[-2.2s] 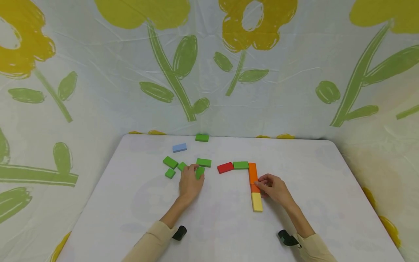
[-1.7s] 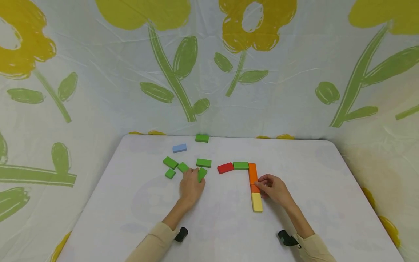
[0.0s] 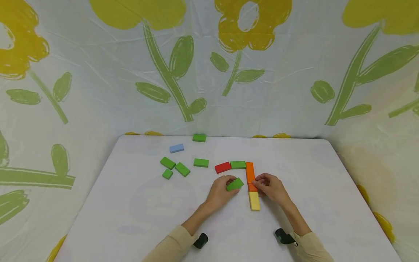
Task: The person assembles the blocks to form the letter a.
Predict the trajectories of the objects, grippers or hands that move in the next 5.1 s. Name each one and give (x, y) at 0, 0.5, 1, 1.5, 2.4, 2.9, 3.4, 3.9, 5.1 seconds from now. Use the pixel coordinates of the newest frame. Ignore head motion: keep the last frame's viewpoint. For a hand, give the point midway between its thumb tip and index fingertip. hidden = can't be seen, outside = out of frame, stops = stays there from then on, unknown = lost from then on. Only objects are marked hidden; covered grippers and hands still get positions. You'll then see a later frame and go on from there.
green rectangular block: (201, 163) (201, 163) (201, 163) (201, 163) (201, 163) (201, 163) (201, 163) (203, 162) (208, 173)
left hand: (239, 186) (243, 189) (244, 189) (245, 189) (234, 176) (221, 166) (208, 159) (206, 162) (212, 174)

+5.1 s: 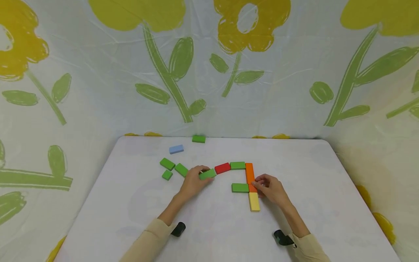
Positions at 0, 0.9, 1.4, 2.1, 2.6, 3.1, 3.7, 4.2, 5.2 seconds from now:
green rectangular block: (208, 174) (218, 187) (222, 189) stops
left hand: (212, 175) (223, 189) (227, 191) (227, 191) (228, 191) (228, 192) (226, 190) (216, 181) (186, 165)

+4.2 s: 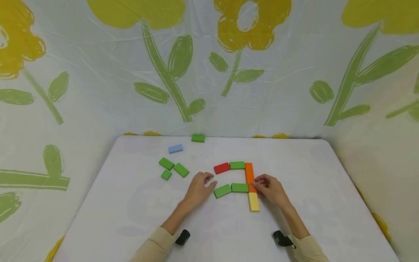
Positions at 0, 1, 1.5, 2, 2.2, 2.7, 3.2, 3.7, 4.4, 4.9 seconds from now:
green rectangular block: (181, 170) (181, 170) (182, 170) (183, 168) (185, 169) (189, 174) (198, 185) (204, 194) (209, 203) (208, 202)
left hand: (216, 181) (185, 164) (184, 166) (186, 167) (188, 168) (191, 172) (201, 180) (206, 189) (212, 199) (211, 199)

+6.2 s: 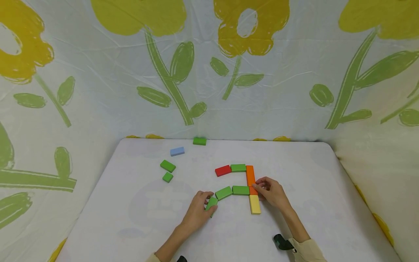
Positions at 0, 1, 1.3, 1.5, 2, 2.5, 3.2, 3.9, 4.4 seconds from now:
left hand: (216, 202) (214, 201) (214, 201) (211, 198) (199, 184) (186, 170) (168, 164) (169, 165) (174, 164)

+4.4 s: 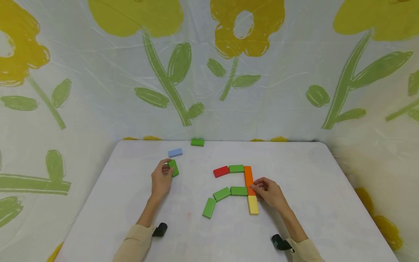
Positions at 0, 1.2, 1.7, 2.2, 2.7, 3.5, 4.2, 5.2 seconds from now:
green rectangular block: (174, 168) (198, 188) (207, 199) (211, 215) (215, 225) (216, 228) (217, 233) (216, 232)
left hand: (172, 165) (199, 185) (207, 196) (213, 211) (217, 222) (215, 227) (223, 239) (221, 239)

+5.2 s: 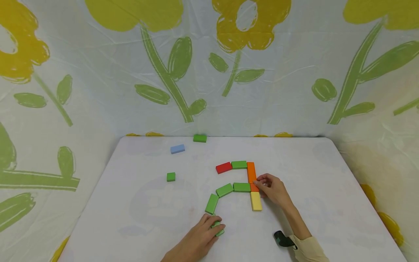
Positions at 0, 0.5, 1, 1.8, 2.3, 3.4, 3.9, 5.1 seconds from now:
left hand: (224, 235) (224, 231) (216, 215) (204, 191) (198, 180) (193, 150) (198, 140) (200, 148)

